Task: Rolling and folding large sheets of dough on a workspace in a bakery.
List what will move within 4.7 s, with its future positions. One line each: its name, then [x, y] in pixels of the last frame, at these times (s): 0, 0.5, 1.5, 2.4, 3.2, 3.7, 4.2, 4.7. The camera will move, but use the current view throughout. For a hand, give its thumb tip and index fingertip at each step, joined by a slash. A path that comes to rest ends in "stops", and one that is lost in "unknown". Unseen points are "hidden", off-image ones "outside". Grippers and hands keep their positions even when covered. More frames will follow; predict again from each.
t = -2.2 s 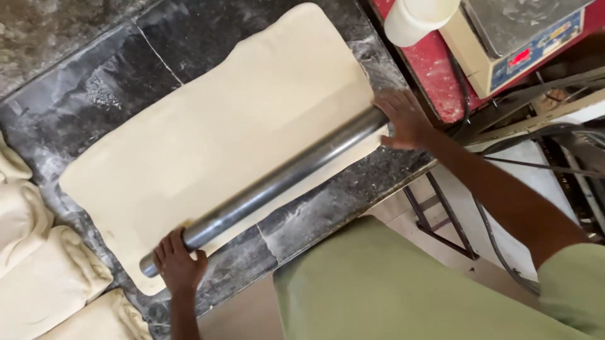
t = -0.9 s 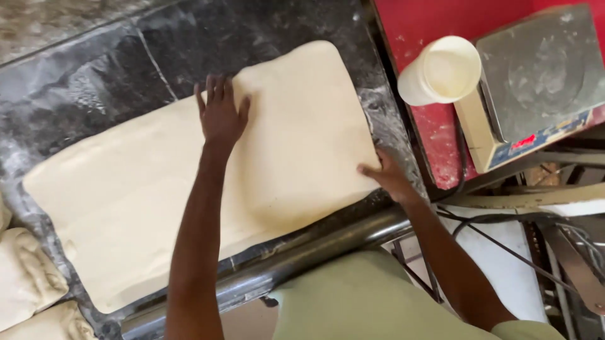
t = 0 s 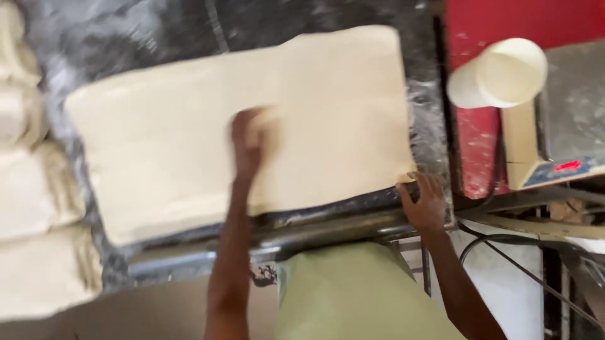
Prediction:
long metal rolling pin: [288, 240] [301, 220] [289, 199] [233, 121] [254, 161] [247, 131] [245, 97] [260, 172]
large rectangular dough sheet: [251, 137] [253, 120] [237, 129] stops
left hand: [256, 130]/[254, 115] [121, 212]/[119, 221] [176, 243]/[163, 222] [60, 136]/[57, 133] [73, 191]/[88, 184] [58, 146]/[68, 151] [39, 70]/[47, 79] [124, 219]/[107, 204]
right hand: [395, 185]/[406, 175] [343, 228]/[340, 198] [357, 199]/[339, 169] [307, 102]/[325, 86] [329, 129]/[341, 129] [335, 92]/[348, 87] unknown

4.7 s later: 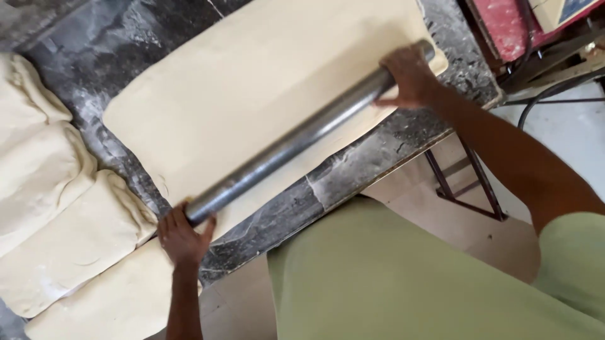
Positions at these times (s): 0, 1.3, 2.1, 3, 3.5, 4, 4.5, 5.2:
long metal rolling pin: [302, 138] [325, 181] [326, 176] [173, 148] [149, 134] [176, 113] [247, 71] [313, 71]
large rectangular dough sheet: [274, 99] [261, 74] [255, 96] stops
left hand: [202, 213]/[182, 204] [94, 82]/[73, 75] [129, 163]/[119, 159] [257, 251]/[233, 255] [253, 241]/[221, 245] [238, 184]/[222, 176] [278, 88]/[282, 66] [337, 64]/[340, 58]
right hand: [374, 100]/[380, 61] [419, 124]/[407, 98] [385, 149]/[364, 130] [203, 155]/[170, 145] [152, 182]/[127, 167] [249, 106]/[236, 96] [431, 75]/[440, 56] [428, 100]/[441, 79]

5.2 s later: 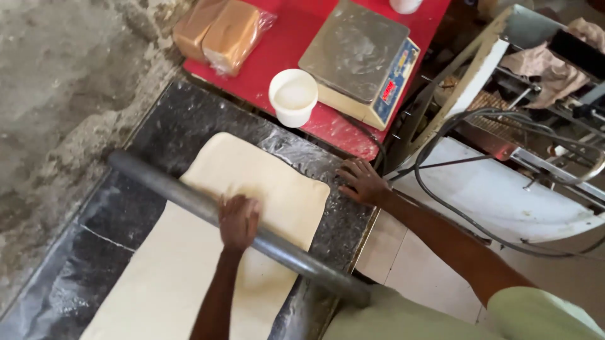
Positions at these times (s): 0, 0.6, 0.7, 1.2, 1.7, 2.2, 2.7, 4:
long metal rolling pin: [238, 227] [260, 202] [259, 206] [222, 252] [237, 236] [243, 260] [257, 266] [222, 266]
left hand: [254, 211]/[254, 203] [286, 183]/[276, 167] [280, 196]/[270, 179] outside outside outside outside outside
right hand: [340, 188]/[338, 169] [337, 197]/[336, 180] [329, 198]/[327, 181] [249, 281]/[240, 238] [265, 251]/[247, 223] [281, 140]/[284, 131] [331, 154]/[312, 134] [252, 194]/[255, 186]

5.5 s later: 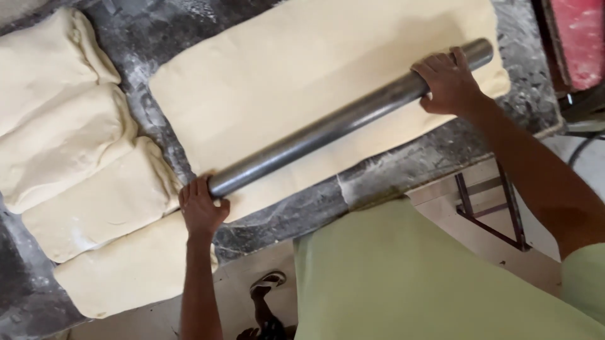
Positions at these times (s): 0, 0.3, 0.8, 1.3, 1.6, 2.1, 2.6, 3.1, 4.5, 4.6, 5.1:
long metal rolling pin: [338, 123] [379, 184] [383, 183] [382, 189] [387, 193] [369, 195] [372, 189] [378, 187] [159, 162] [180, 161] [286, 124]
left hand: [222, 193]/[205, 175] [260, 245]/[253, 221] [265, 143]/[239, 126] [238, 123]/[211, 101] [221, 93]/[192, 75] [343, 23]/outside outside [341, 45]/[340, 11] [258, 257]/[224, 251] [250, 252]/[230, 245] [376, 138]/[362, 103]
right hand: [418, 98]/[415, 67] [462, 150]/[454, 122] [477, 153]/[469, 129] [476, 162]/[469, 133] [479, 167]/[472, 136] [462, 169]/[456, 139] [463, 170]/[453, 144] [463, 170]/[448, 144] [206, 118]/[178, 126] [220, 111]/[188, 120] [442, 170]/[433, 157]

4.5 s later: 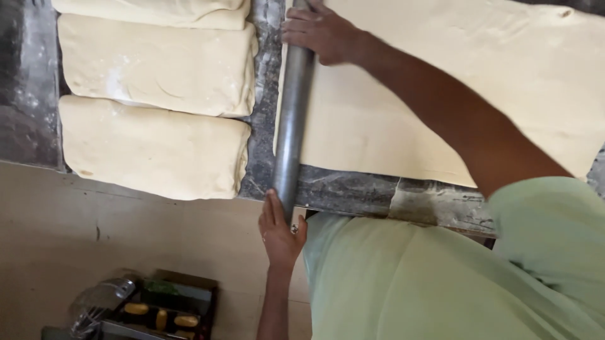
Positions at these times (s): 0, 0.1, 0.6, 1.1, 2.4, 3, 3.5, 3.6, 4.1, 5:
long metal rolling pin: [299, 66] [305, 79] [443, 99] outside outside stops
large rectangular dough sheet: [440, 85] [440, 85] [440, 85] [440, 85] [440, 85] [440, 85] [426, 97] [439, 96] [459, 97] [451, 99]
left hand: [294, 214]/[266, 193] [292, 206]/[275, 190] [471, 158]/[480, 120] [515, 249]/[530, 241] outside [375, 77]/[362, 47] [465, 111]/[468, 81] [486, 122]/[489, 93] [525, 178]/[525, 150] [295, 154]/[280, 147]
right hand: [311, 54]/[283, 46] [332, 56]/[299, 45] [493, 214]/[495, 199] [524, 240]/[527, 226] [504, 218]/[514, 212] [523, 197]/[544, 187] [551, 162]/[555, 163] [550, 165]/[561, 161] [554, 167]/[592, 145] [323, 122]/[325, 76]

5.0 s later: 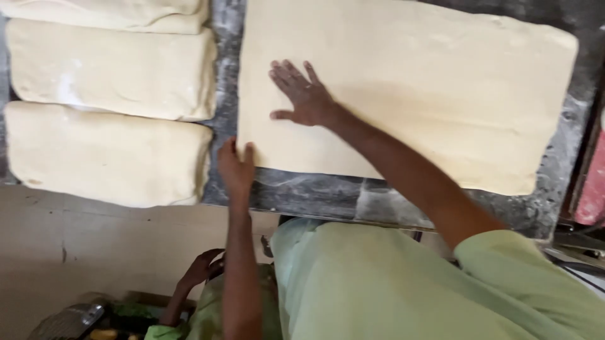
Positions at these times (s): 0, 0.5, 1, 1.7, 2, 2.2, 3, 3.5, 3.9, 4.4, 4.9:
large rectangular dough sheet: [397, 94] [391, 96] [418, 91] [433, 99] [419, 100] [421, 104] [432, 111] [429, 108] [426, 111] [430, 106] [429, 93]
left hand: [246, 146]/[232, 139] [252, 146]/[240, 140] [304, 180]/[312, 159] [354, 148]/[346, 129] [342, 109]/[326, 77] [347, 110]/[331, 79] [352, 149]/[343, 127] [337, 15]/outside [353, 31]/[338, 3] [355, 105]/[346, 79] [360, 121]/[356, 93]
right hand: [268, 112]/[273, 68] [253, 14]/outside outside/[367, 4] [357, 52]/[374, 41] [366, 61]/[371, 60] [367, 47]/[374, 40] [363, 181]/[379, 153] [391, 182]/[400, 181] [391, 157]/[398, 152] [376, 78]/[388, 79] [374, 120]/[397, 89]

